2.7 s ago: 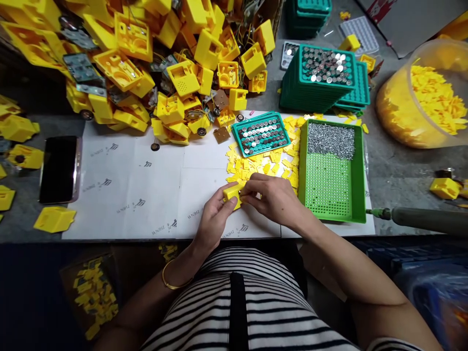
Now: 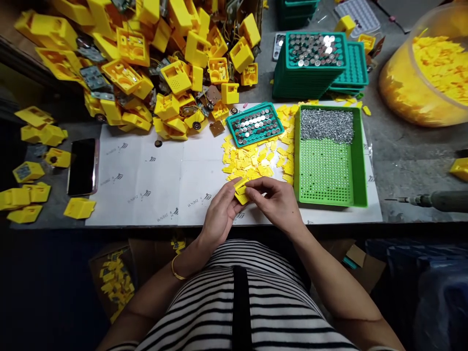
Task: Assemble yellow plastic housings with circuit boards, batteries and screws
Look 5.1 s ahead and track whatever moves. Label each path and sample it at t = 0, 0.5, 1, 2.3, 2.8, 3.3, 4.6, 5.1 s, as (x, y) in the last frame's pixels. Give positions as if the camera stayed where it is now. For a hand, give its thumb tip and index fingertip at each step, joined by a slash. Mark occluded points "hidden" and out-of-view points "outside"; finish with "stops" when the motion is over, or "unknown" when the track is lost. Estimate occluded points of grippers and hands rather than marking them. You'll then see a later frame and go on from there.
yellow plastic housing: (243, 191) (244, 202) (271, 211) (300, 232) (299, 227) (299, 227) hidden hidden
gray electric screwdriver: (446, 201) (446, 201) outside outside outside outside hidden hidden
flat yellow battery cover: (244, 186) (243, 198) (273, 208) (304, 231) (303, 226) (304, 226) hidden hidden
left hand: (235, 185)/(242, 177) (248, 193)/(250, 189) (271, 202)/(272, 199) (309, 227)/(303, 222) (308, 222)/(302, 217) (310, 222)/(306, 219) (170, 242)/(158, 248) (190, 107)/(185, 93)
right hand: (247, 189)/(242, 187) (253, 201)/(244, 192) outside outside/(436, 174) unknown

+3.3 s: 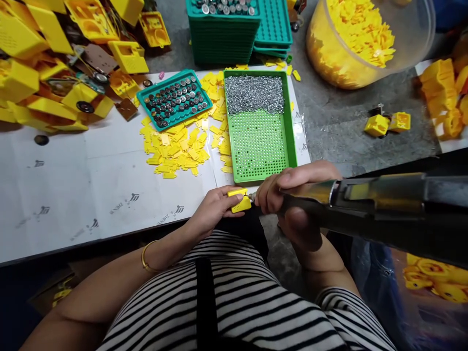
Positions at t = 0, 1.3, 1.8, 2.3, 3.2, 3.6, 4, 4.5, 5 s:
yellow plastic housing: hidden hidden hidden (108, 191) (109, 203) (133, 205) (135, 204) (136, 199) (146, 203)
gray electric screwdriver: (388, 210) hidden hidden (312, 153) stops
small gray circuit board: hidden hidden hidden (105, 168) (121, 181) (133, 184) (127, 180) (131, 178) (144, 185)
small round speaker: hidden hidden hidden (143, 155) hidden hidden (156, 187) (147, 199) (152, 207)
left hand: (248, 193)/(249, 191) (104, 250)/(90, 260) (54, 66)/(36, 42) (110, 202)/(116, 190) (114, 215)/(120, 196) (113, 203)/(135, 196) (118, 207)/(135, 192) (125, 202)/(133, 183) (135, 208)/(137, 183)

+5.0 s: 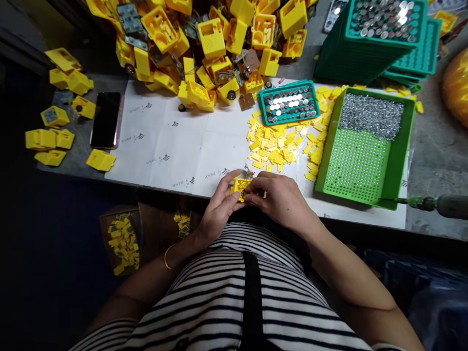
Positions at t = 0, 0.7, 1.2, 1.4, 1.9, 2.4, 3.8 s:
yellow plastic housing: (242, 189) (241, 203) (239, 208) (240, 205) (242, 194) (243, 199) (251, 208)
small gray circuit board: (248, 175) (251, 182) (261, 186) (258, 186) (243, 213) (244, 222) (249, 218)
small round speaker: (244, 194) (242, 205) (239, 214) (242, 211) (246, 197) (246, 205) hidden
left hand: (239, 191)/(239, 170) (250, 207)/(242, 189) (251, 202)/(248, 198) (252, 199)/(248, 195) (235, 192)/(242, 176) (244, 208)/(243, 188) (243, 213)/(252, 191)
right hand: (250, 194)/(251, 196) (254, 187)/(248, 173) (264, 187)/(262, 187) (259, 185)/(261, 183) (250, 210)/(242, 207) (254, 225)/(242, 222) (260, 221)/(249, 206)

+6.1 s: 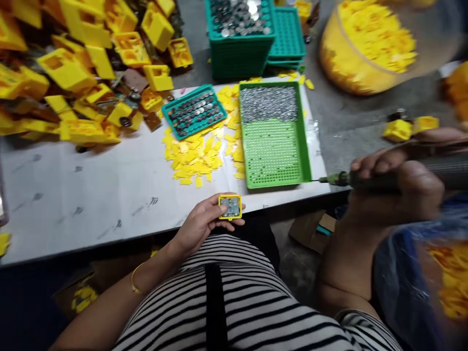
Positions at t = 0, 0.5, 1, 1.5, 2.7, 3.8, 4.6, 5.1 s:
yellow plastic housing: (230, 207) (255, 208) (254, 207) (254, 205) (255, 206) (195, 198) (177, 191) (166, 175)
gray electric screwdriver: (420, 175) (464, 144) (437, 180) (404, 223) (429, 219) (403, 160) stops
small gray circuit board: (231, 207) (255, 208) (255, 207) (254, 205) (255, 206) hidden hidden hidden
left hand: (232, 202)/(238, 197) (256, 204)/(262, 202) (256, 204)/(262, 201) (256, 203)/(261, 200) (260, 206)/(265, 203) (196, 203)/(199, 183) (179, 192)/(182, 178) (154, 170)/(169, 162)
right hand: (426, 162)/(425, 133) (344, 141)/(349, 114) unknown

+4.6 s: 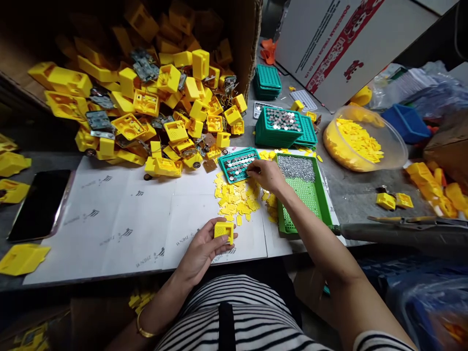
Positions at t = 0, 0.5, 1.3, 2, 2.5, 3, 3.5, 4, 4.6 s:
yellow plastic housing: (224, 232) (219, 217) (220, 222) (218, 218) (215, 214) (216, 222) (211, 219) (217, 236) (211, 238)
left hand: (231, 234)/(226, 220) (214, 212)/(221, 206) (223, 218)/(225, 208) (214, 214)/(220, 204) (213, 210)/(217, 202) (217, 218)/(219, 208) (207, 214)/(217, 209) (214, 234)/(217, 226) (213, 240)/(212, 227)
right hand: (251, 171)/(247, 171) (249, 171)/(245, 170) (231, 217)/(228, 220) (237, 175)/(235, 179) (223, 210)/(222, 213) (225, 220)/(226, 222) (221, 218)/(217, 207) (223, 246)/(218, 226) (243, 210)/(237, 200)

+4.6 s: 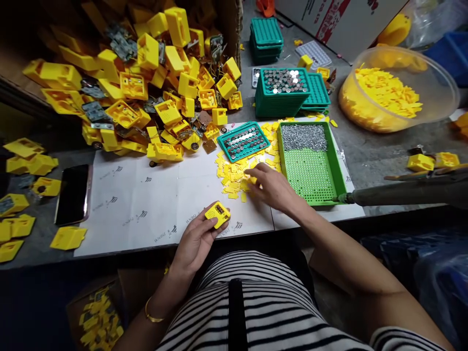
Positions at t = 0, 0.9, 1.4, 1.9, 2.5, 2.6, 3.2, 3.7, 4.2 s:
yellow plastic housing: (217, 214) (231, 204) (227, 212) (257, 228) (294, 234) (295, 233) (294, 230) stops
gray electric screwdriver: (417, 192) (417, 192) (417, 192) (444, 186) (464, 181) (456, 181) (433, 179) (428, 179) outside
flat yellow battery cover: hidden (231, 198) (226, 208) (261, 227) (299, 233) (299, 232) (298, 229) stops
left hand: (218, 216)/(218, 205) (224, 203)/(226, 195) (228, 206)/(229, 199) (259, 222)/(261, 217) (302, 230)/(298, 224) (302, 230)/(298, 223) (298, 225)/(297, 220) stops
right hand: (247, 187)/(241, 178) (232, 198)/(235, 198) (231, 207)/(224, 204) unknown

